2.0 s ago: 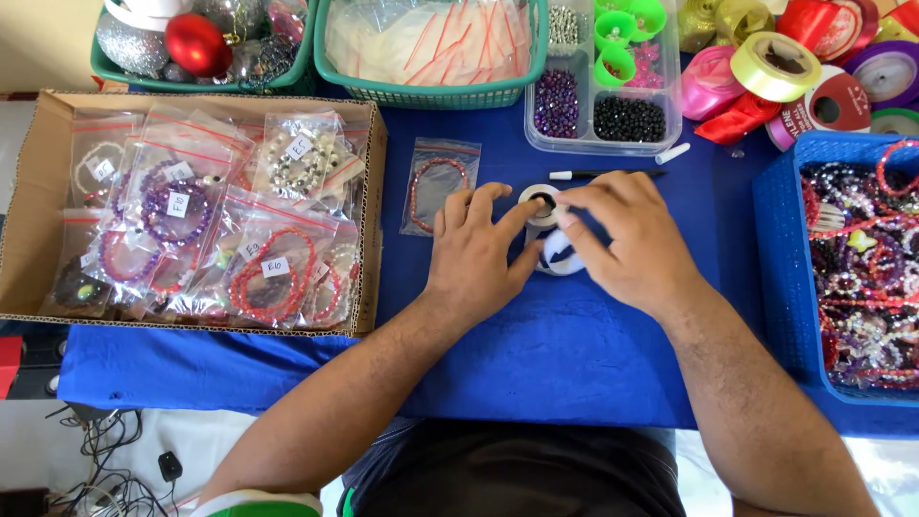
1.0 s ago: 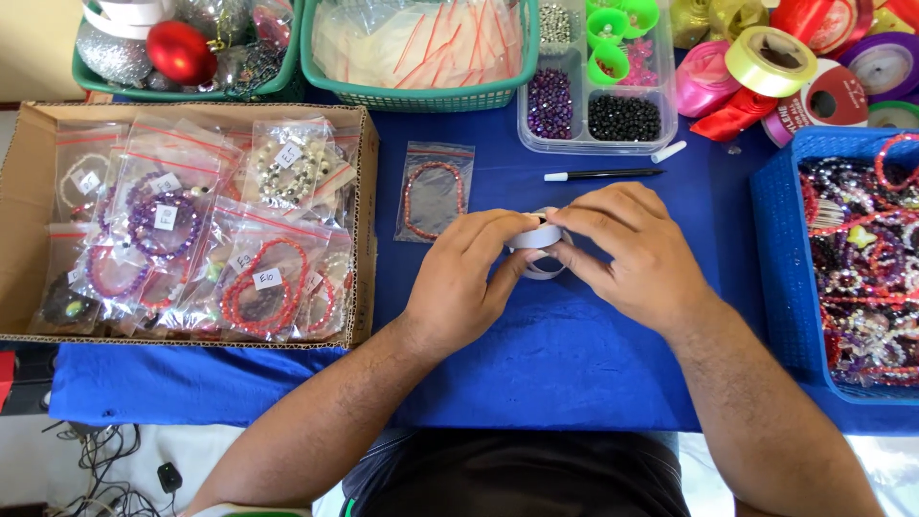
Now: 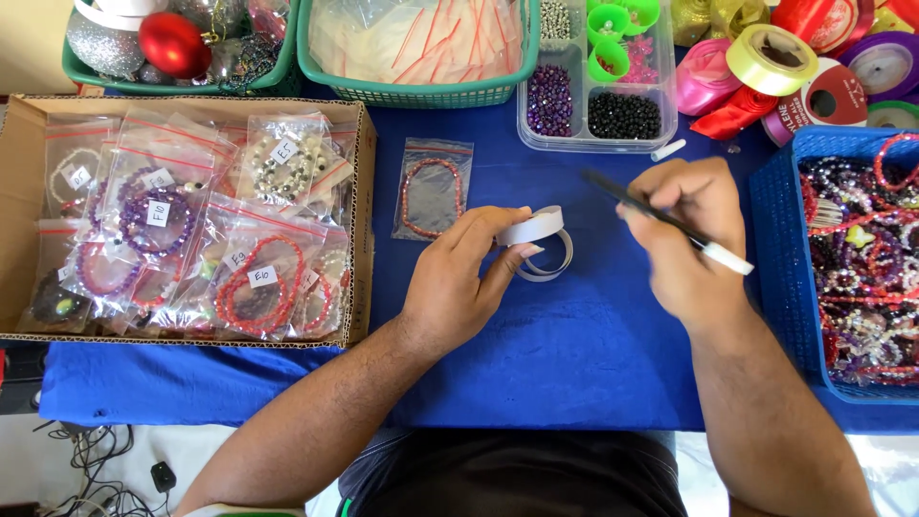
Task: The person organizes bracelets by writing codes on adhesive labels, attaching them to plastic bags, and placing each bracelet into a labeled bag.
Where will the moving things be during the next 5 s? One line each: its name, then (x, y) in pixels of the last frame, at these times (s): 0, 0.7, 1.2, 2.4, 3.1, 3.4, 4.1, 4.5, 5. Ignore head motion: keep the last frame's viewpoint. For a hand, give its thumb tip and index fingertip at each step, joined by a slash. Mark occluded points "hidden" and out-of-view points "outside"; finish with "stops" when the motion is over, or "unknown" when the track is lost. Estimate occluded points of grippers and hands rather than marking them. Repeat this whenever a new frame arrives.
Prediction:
black marker pen: (668, 223) (642, 296) (639, 298) (651, 296) (653, 300) (649, 299) (613, 184) (611, 172) (619, 169)
small white adhesive label: hidden hidden hidden (541, 246) (543, 247) (543, 247) (527, 226) (526, 224) (534, 227)
left hand: (531, 255)/(525, 211) (532, 267)/(529, 226) (533, 267)/(532, 229) (530, 269)/(529, 231) (529, 269)/(528, 231) (529, 269)/(528, 231) (524, 248)/(515, 211) stops
right hand: (637, 217)/(664, 198) (579, 269)/(581, 257) (570, 273)/(578, 266) (588, 268)/(593, 262) (586, 269)/(592, 266) (583, 267)/(589, 263) (633, 190)/(654, 165) (623, 196)/(658, 154) (556, 240)/(570, 195)

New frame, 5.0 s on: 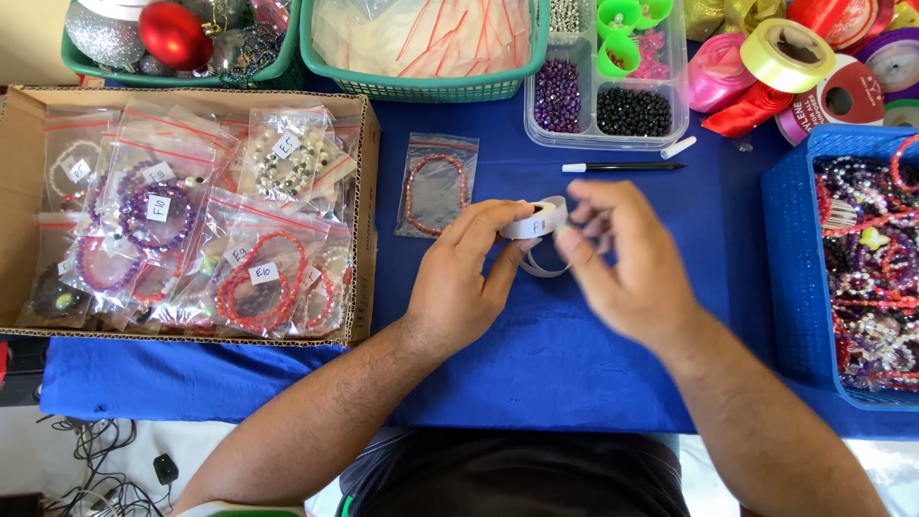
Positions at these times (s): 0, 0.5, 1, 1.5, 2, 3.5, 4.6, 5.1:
white label roll: (533, 220) (539, 226) (538, 223) (537, 210) (517, 201) (537, 211) stops
zip bag containing red bracelet: (437, 185) (437, 185) (437, 185) (437, 185) (437, 185) (437, 185) (526, 233) (535, 249)
small white adhesive label: (538, 225) (553, 230) (556, 228) (552, 243) (557, 200) (596, 167) (559, 254) (552, 248)
left hand: (523, 247)/(524, 209) (533, 257)/(538, 216) (536, 257)/(538, 215) (528, 243)/(525, 201) (519, 235)/(512, 200) (516, 257)/(541, 220) (494, 221)/(497, 219) (529, 252)/(521, 228)
right hand: (562, 238)/(576, 193) (550, 242)/(564, 214) (552, 239)/(572, 221) (560, 246)/(574, 238) (557, 268)/(579, 201) (593, 224)/(613, 172) (567, 260)/(574, 247) (556, 250)/(567, 238)

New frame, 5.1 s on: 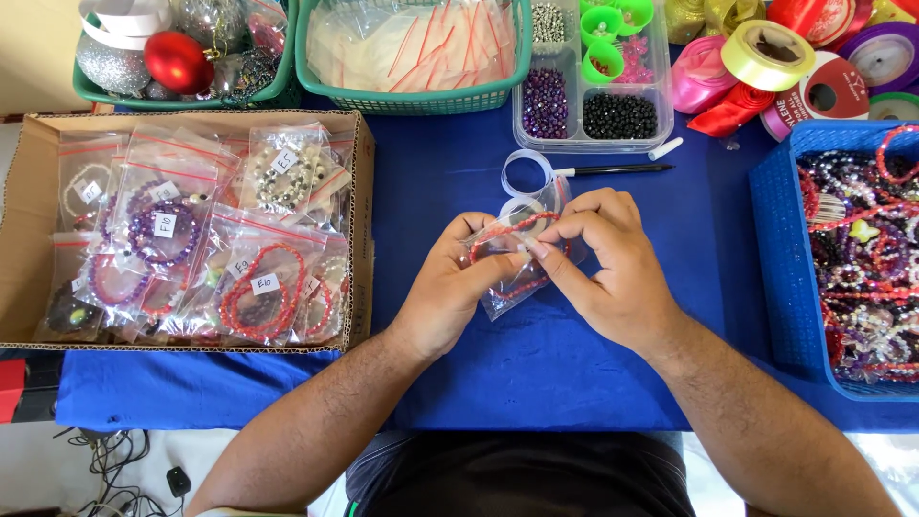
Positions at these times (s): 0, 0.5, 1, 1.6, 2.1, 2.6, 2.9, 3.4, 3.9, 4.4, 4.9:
zip bag containing red bracelet: (517, 253) (516, 258) (518, 262) (167, 215) (145, 281) stops
small white adhesive label: (528, 250) (532, 255) (532, 256) (314, 269) (149, 279) stops
clear zip bag: hidden hidden hidden hidden hidden hidden hidden hidden (522, 258) (519, 274) (519, 310)
left hand: (514, 256)/(506, 233) (516, 266)/(507, 236) (521, 265)/(511, 235) (179, 227)/(132, 205) (150, 281)/(75, 258) (341, 141)/(320, 125) (406, 80)/(383, 49) (387, 59)/(382, 39) (474, 219)/(495, 228) (502, 258)/(492, 240) (512, 290)/(499, 243)
right hand: (538, 253)/(548, 241) (557, 232)/(561, 219) (553, 244)/(559, 221) (559, 240)/(574, 219) (549, 242)/(559, 220) (553, 246)/(558, 225) (553, 249)/(557, 229) (554, 251)/(555, 229) (565, 260)/(580, 196) (548, 243)/(541, 240) (580, 245)/(591, 237)

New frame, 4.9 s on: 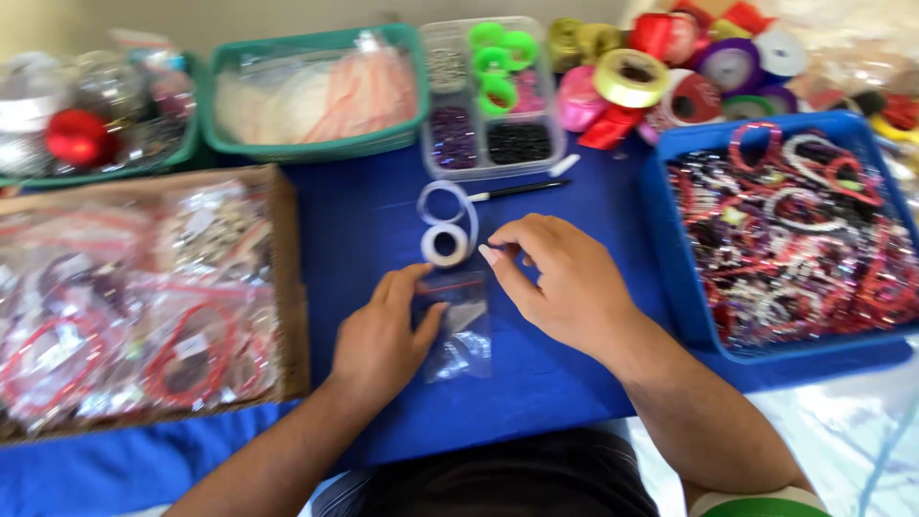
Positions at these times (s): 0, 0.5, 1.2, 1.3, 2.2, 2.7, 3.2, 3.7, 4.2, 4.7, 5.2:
purple bead bracelet: hidden hidden hidden hidden (573, 222) (818, 148) (552, 230) (435, 248) (443, 268) (432, 276) (433, 277)
left hand: (442, 309)/(424, 266) (449, 313)/(433, 292) (458, 341)/(433, 284) (457, 342)/(433, 283) (428, 309)/(406, 277) (433, 307)/(413, 277) (421, 299)/(408, 284) (424, 299)/(418, 302) (432, 310)/(426, 304) (431, 309)/(428, 298) (420, 294)/(431, 283)
right hand: (489, 258)/(499, 249) (737, 256)/(725, 238) (692, 243)/(694, 230) (687, 233)/(701, 226) (595, 223)/(606, 204) (821, 172)/(842, 163) (570, 252)/(575, 238) (461, 243)/(454, 231) (467, 259)/(458, 243) (455, 270)/(446, 254) (458, 279)/(444, 240)

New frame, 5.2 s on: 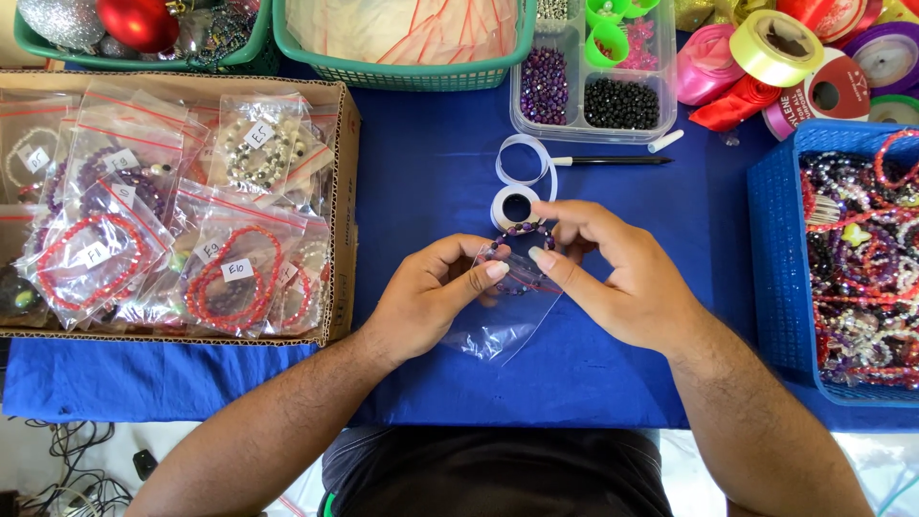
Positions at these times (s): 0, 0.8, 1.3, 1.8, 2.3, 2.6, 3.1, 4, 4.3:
clear zip bag: (503, 310) (495, 298) (498, 287) (504, 290) (509, 299) (515, 300) (517, 299) (516, 215) (438, 186)
purple bead bracelet: (517, 257) (482, 315) (488, 308) (494, 313) (500, 322) (509, 322) (507, 319) (508, 247) (438, 213)
left hand: (494, 271)/(504, 258) (483, 257)/(494, 247) (474, 247)/(475, 250) (487, 259)/(494, 260) (491, 268)/(491, 274) (494, 266)/(513, 277) (490, 256)/(504, 269) (478, 270)/(443, 252) (520, 375)/(492, 365)
right hand: (545, 265)/(537, 217) (530, 286)/(531, 250) (536, 261)/(541, 260) (537, 268)/(533, 259) (527, 277)/(531, 274) (521, 271)/(521, 270) (532, 271)/(538, 271) (530, 228)/(540, 207) (450, 186)/(444, 172)

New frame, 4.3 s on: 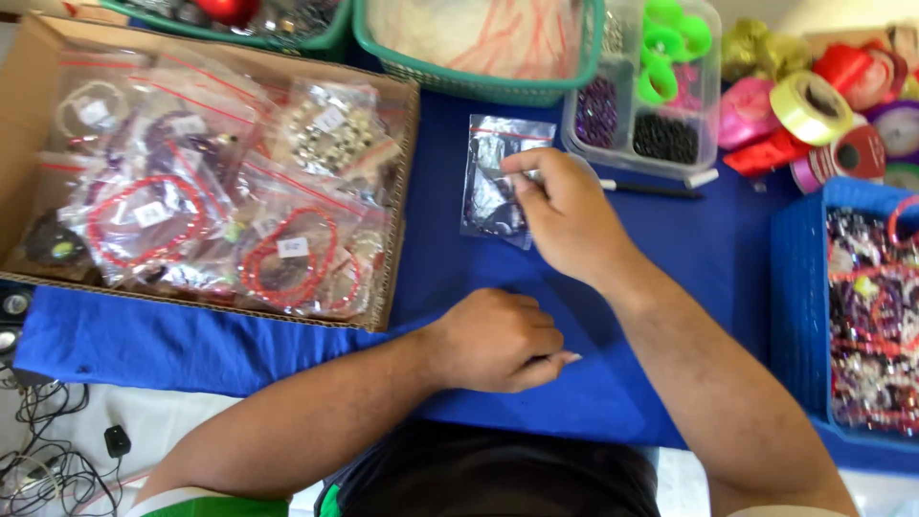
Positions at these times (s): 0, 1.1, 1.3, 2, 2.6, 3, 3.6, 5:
clear zip bag: (503, 180) (447, 136) (445, 133) (511, 155) stops
purple bead bracelet: (497, 205) hidden hidden (513, 174) stops
red bead bracelet: (906, 224) hidden hidden hidden outside (769, 224) (547, 309) hidden
left hand: (567, 367)/(538, 357) (552, 361)/(529, 345) (552, 361)/(531, 344) (555, 353)/(527, 346) (575, 340)/(545, 337) (581, 341)/(548, 339) (602, 274)/(583, 260) (586, 243)/(576, 242)
right hand: (517, 180)/(512, 167) (419, 180)/(420, 129) (419, 186)/(422, 132) (841, 206)/(852, 183) outside (806, 243)/(819, 235) (570, 306)/(568, 293) (598, 278)/(602, 261)

